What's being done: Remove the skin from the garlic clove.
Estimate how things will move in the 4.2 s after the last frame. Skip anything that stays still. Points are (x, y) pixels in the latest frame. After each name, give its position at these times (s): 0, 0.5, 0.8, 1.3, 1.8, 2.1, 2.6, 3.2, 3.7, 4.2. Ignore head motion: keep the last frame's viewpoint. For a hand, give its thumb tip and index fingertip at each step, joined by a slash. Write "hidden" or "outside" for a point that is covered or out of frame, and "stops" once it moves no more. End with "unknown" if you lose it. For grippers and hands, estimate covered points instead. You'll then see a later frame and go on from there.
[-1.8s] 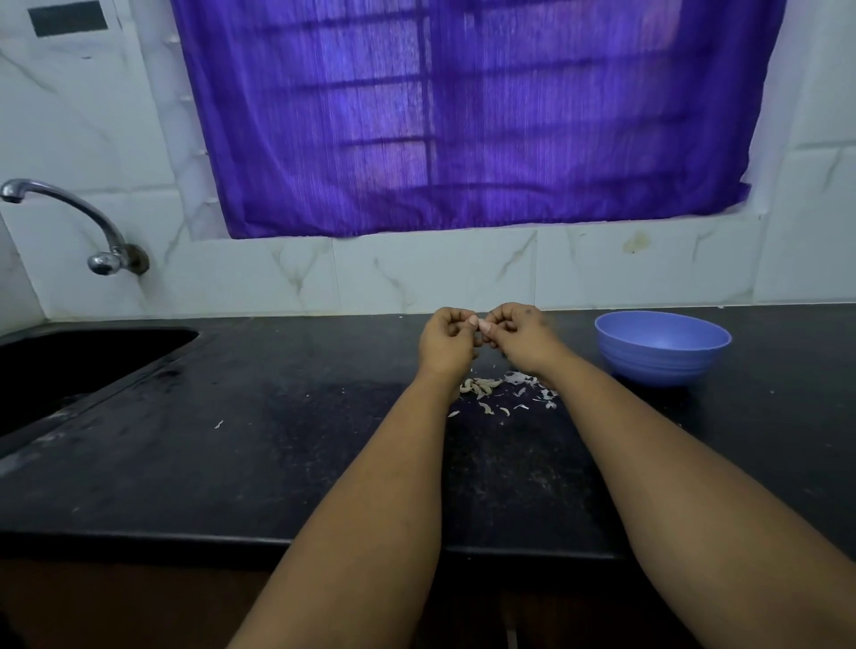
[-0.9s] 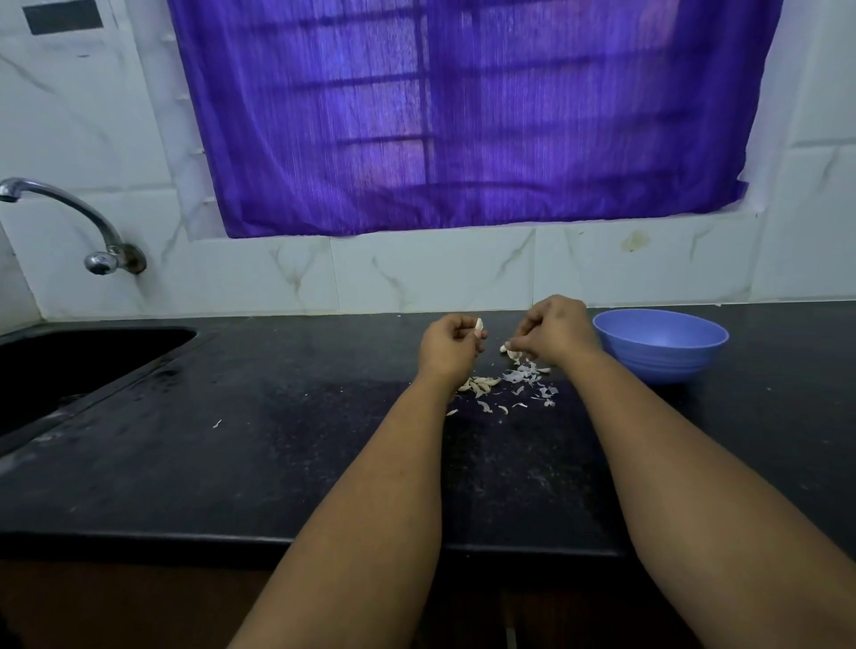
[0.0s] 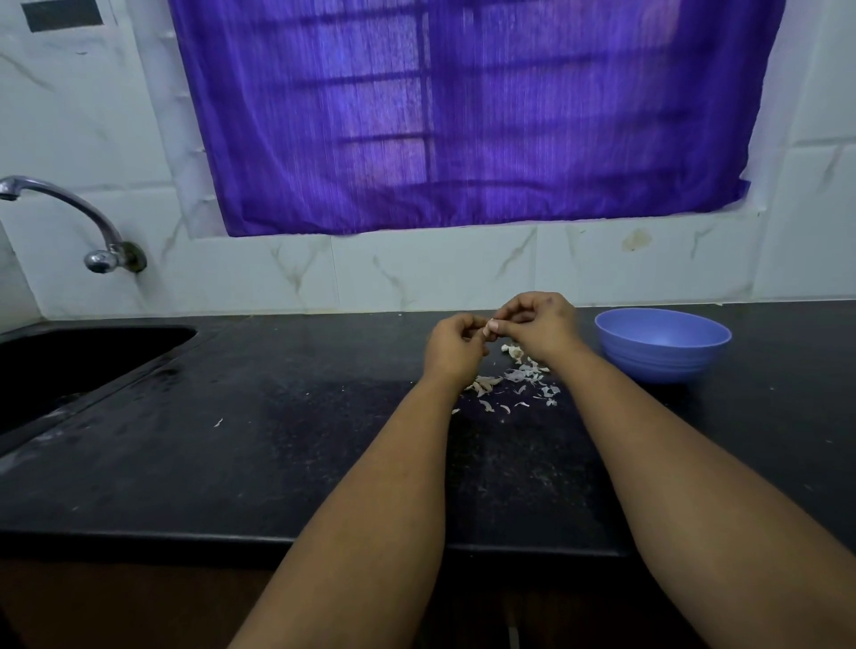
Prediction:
small pale garlic clove: (487, 328) (490, 328) (489, 325) (490, 327) (490, 328) (492, 322) (477, 321) (472, 315) (484, 318) (488, 319)
left hand: (486, 324)/(490, 329) (488, 328)/(491, 328) (487, 325)/(490, 326) (491, 329)/(488, 328) (493, 334)/(486, 330) (492, 330)/(483, 319) (475, 322)/(478, 319) (476, 322)/(473, 314) (483, 320)/(485, 316) (486, 323)/(486, 319)
right hand: (489, 328)/(496, 324) (490, 329)/(497, 328) (490, 321)/(493, 326) (488, 333)/(493, 324) (490, 326)/(494, 328) (493, 320)/(496, 323) (486, 322)/(489, 324) (507, 320)/(500, 310) (510, 325)/(505, 323) (489, 319)/(494, 317)

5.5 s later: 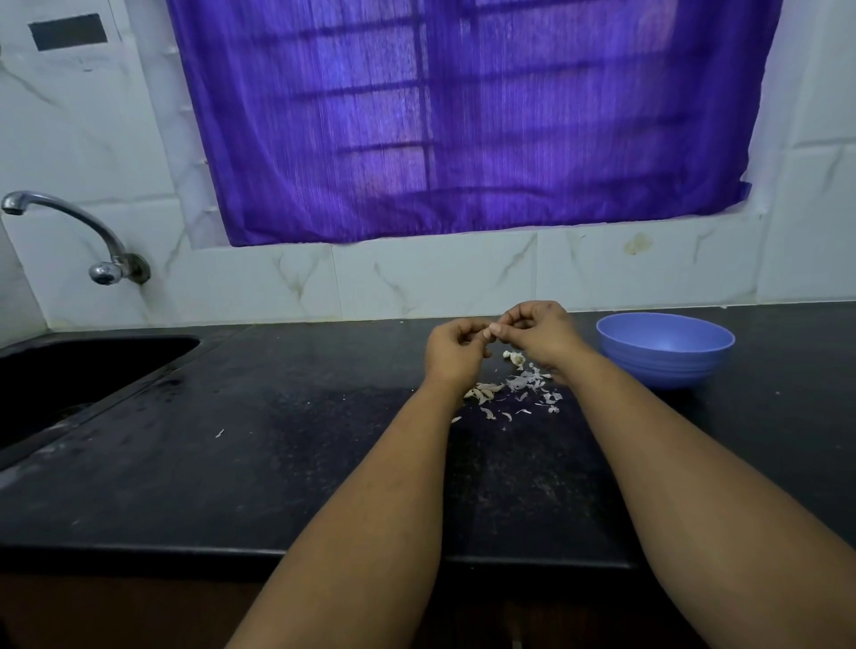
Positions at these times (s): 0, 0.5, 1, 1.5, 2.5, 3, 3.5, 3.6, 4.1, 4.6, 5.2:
small pale garlic clove: (490, 329) (494, 332) (494, 329) (490, 330) (487, 324) (489, 328) (491, 333) (491, 335) (489, 333) (478, 325) (474, 322)
left hand: (488, 330)/(494, 326) (491, 333)/(497, 330) (489, 330)/(497, 329) (487, 331)/(497, 333) (487, 332)/(485, 325) (489, 335)/(488, 327) (497, 334)/(489, 335) (499, 337)/(493, 336) (490, 339)/(494, 338) (481, 326)/(482, 323) (476, 320)/(479, 316)
right hand: (489, 331)/(496, 330) (494, 336)/(501, 331) (493, 331)/(501, 325) (486, 330)/(496, 325) (503, 341)/(512, 336) (507, 353)/(518, 351) (490, 336)/(495, 329) (492, 338)/(497, 332) (491, 331)/(494, 330) (487, 329)/(492, 329) (497, 327)/(499, 326)

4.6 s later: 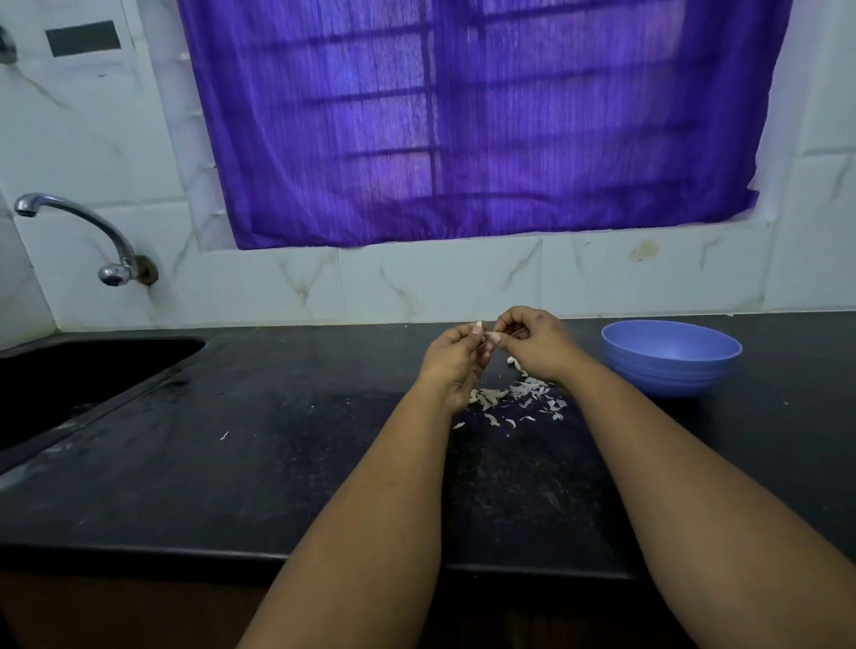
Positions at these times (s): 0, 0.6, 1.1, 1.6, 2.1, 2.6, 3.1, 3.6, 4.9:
small pale garlic clove: (481, 331) (478, 328) (482, 328) (485, 330) (489, 332) (486, 333) (454, 333) (479, 331) (493, 335)
left hand: (484, 331)/(486, 329) (479, 325)/(482, 322) (484, 327)/(486, 328) (485, 332)/(485, 329) (486, 332)/(488, 335) (479, 331)/(481, 335) (451, 337)/(456, 337) (478, 340)/(479, 333) (493, 340)/(492, 336)
right hand: (491, 335)/(496, 335) (501, 333)/(503, 332) (492, 334)/(492, 324) (495, 334)/(504, 323) (495, 337)/(512, 318) (490, 333)/(501, 324) (499, 332)/(493, 341) (519, 362)/(510, 361) (495, 334)/(493, 343)

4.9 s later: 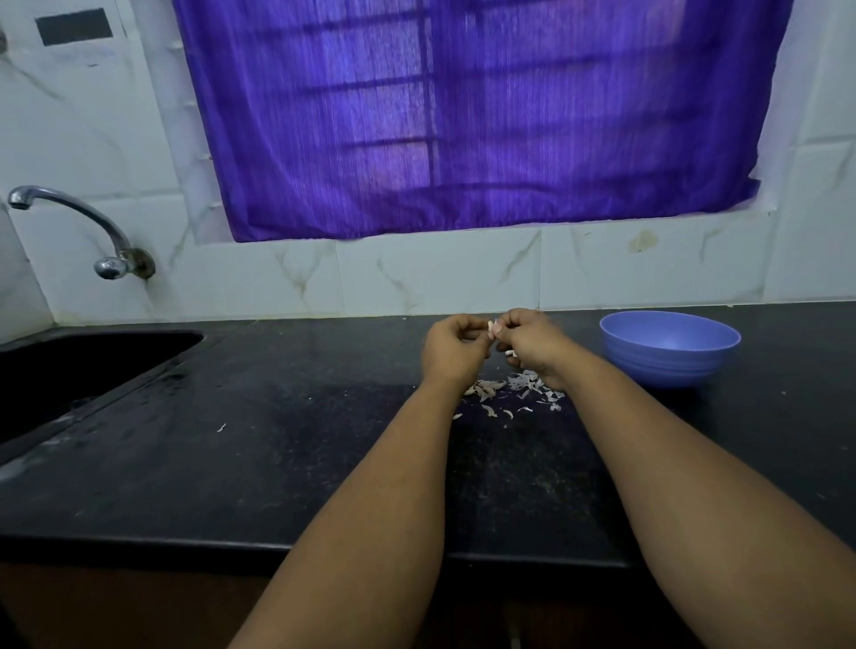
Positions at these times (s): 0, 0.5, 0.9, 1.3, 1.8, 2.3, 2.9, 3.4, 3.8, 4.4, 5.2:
left hand: (491, 332)/(490, 328) (487, 328)/(483, 325) (485, 331)/(484, 324) (488, 336)/(484, 327) (494, 334)/(488, 334) (486, 328)/(488, 332) (474, 327)/(480, 328) (500, 372)/(480, 371) (500, 360)/(474, 359) (481, 329)/(486, 326) (490, 337)/(493, 328)
right hand: (493, 326)/(492, 334) (498, 327)/(494, 328) (516, 340)/(516, 331) (524, 347)/(519, 344) (490, 331)/(491, 326) (488, 330)/(495, 326) (495, 317)/(496, 325) (499, 317)/(495, 326) (501, 318)/(496, 328) (491, 327)/(496, 337) (496, 331)/(492, 335)

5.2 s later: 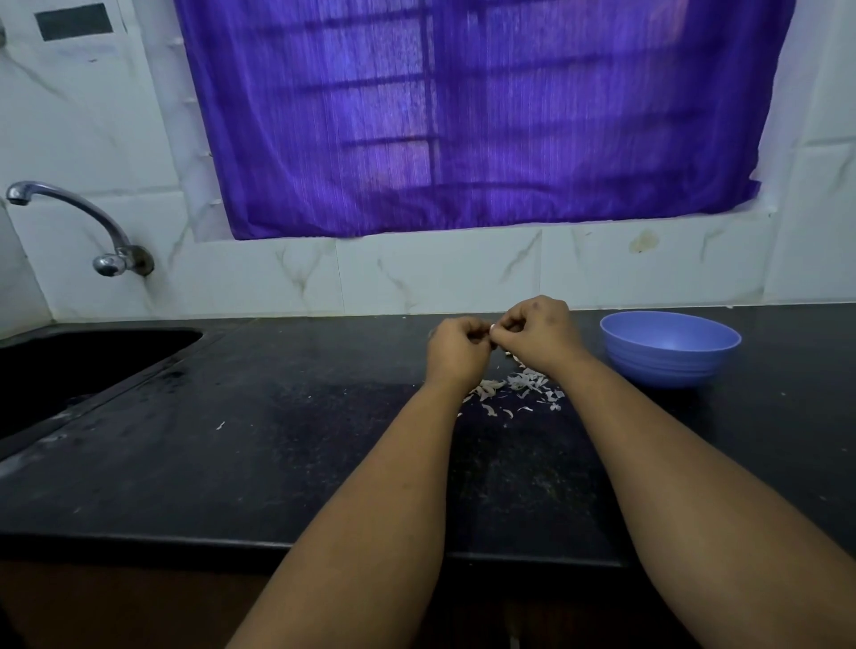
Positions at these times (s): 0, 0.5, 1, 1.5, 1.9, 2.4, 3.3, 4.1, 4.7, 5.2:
left hand: (490, 337)/(493, 328) (487, 343)/(492, 334) (483, 329)/(493, 321) (492, 325)/(494, 325) (486, 317)/(493, 315) (485, 321)/(486, 316) (491, 325)/(491, 313) (479, 336)/(484, 315) (489, 334)/(484, 313) (489, 336)/(482, 318)
right hand: (496, 331)/(493, 335) (496, 335)/(496, 340) (502, 313)/(496, 326) (493, 328)/(498, 324) (497, 320)/(494, 317) (494, 311)/(492, 318) (497, 317)/(490, 334) (515, 336)/(493, 329) (492, 326)/(494, 312) (492, 327)/(508, 299)

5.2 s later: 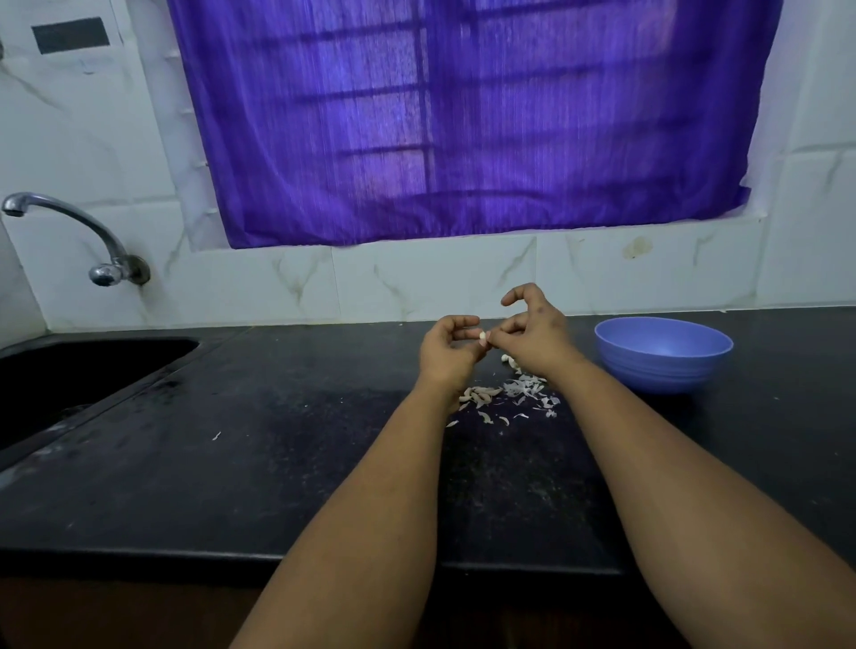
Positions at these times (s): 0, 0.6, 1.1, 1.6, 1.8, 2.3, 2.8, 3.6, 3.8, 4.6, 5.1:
small pale garlic clove: hidden hidden hidden hidden hidden hidden hidden hidden hidden (487, 397) (489, 365)
left hand: (485, 343)/(478, 325) (488, 343)/(479, 324) (479, 346)/(481, 326) (492, 346)/(484, 340) (489, 338)/(483, 341) (478, 337)/(488, 333) (500, 340)/(479, 310) (464, 360)/(461, 366) (458, 379)/(483, 374) (486, 396)/(483, 392) (478, 364)/(478, 366)
right hand: (488, 335)/(503, 306) (491, 335)/(510, 307) (523, 337)/(507, 349) (523, 343)/(503, 352) (489, 334)/(480, 333) (497, 330)/(491, 329) (568, 294)/(576, 296) (524, 349)/(524, 354) (530, 364)/(510, 363) (523, 362)/(504, 356) (509, 346)/(488, 349)

